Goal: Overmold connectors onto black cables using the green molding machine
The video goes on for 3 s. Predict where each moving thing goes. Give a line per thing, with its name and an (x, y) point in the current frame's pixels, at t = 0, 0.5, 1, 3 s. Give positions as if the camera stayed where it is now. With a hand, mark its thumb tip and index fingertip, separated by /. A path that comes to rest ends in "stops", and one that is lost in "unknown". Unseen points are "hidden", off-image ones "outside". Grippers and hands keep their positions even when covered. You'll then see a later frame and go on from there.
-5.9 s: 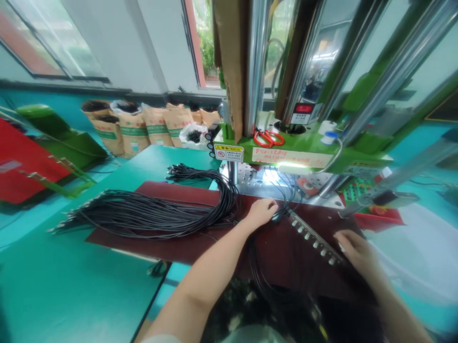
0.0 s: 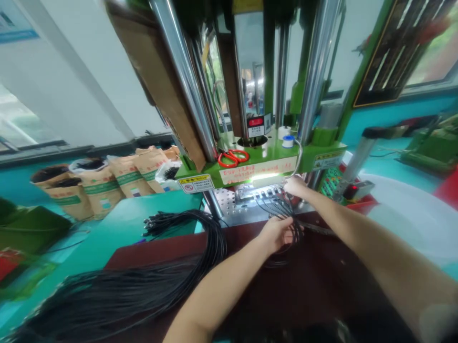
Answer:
small bunch of black cables: (288, 232) (271, 217) (272, 221) (271, 227)
left hand: (295, 217)/(296, 223) (269, 193)/(270, 194) (260, 197)/(259, 195) (260, 187)/(257, 185)

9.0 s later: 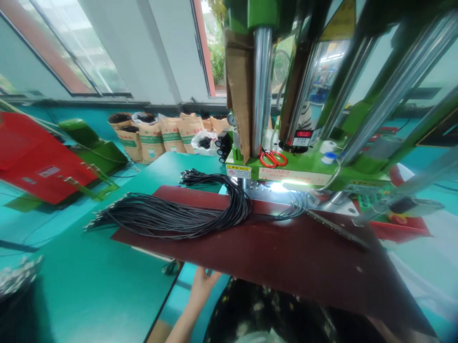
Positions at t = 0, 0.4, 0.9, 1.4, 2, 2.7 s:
left hand: (220, 265)/(215, 256) (200, 263)/(199, 260) (150, 251)/(149, 247) (117, 230)/(105, 233) (142, 184)/(117, 198) (141, 186)/(132, 185)

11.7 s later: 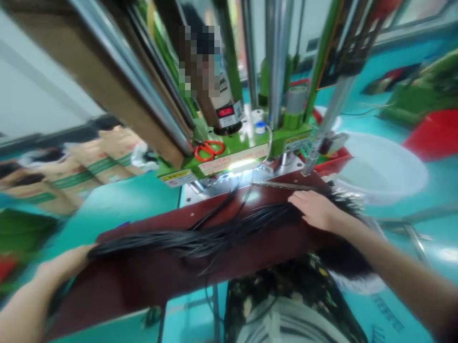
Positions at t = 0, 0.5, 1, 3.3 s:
large bundle of black cables: (208, 239) (222, 224) (213, 229) (186, 244)

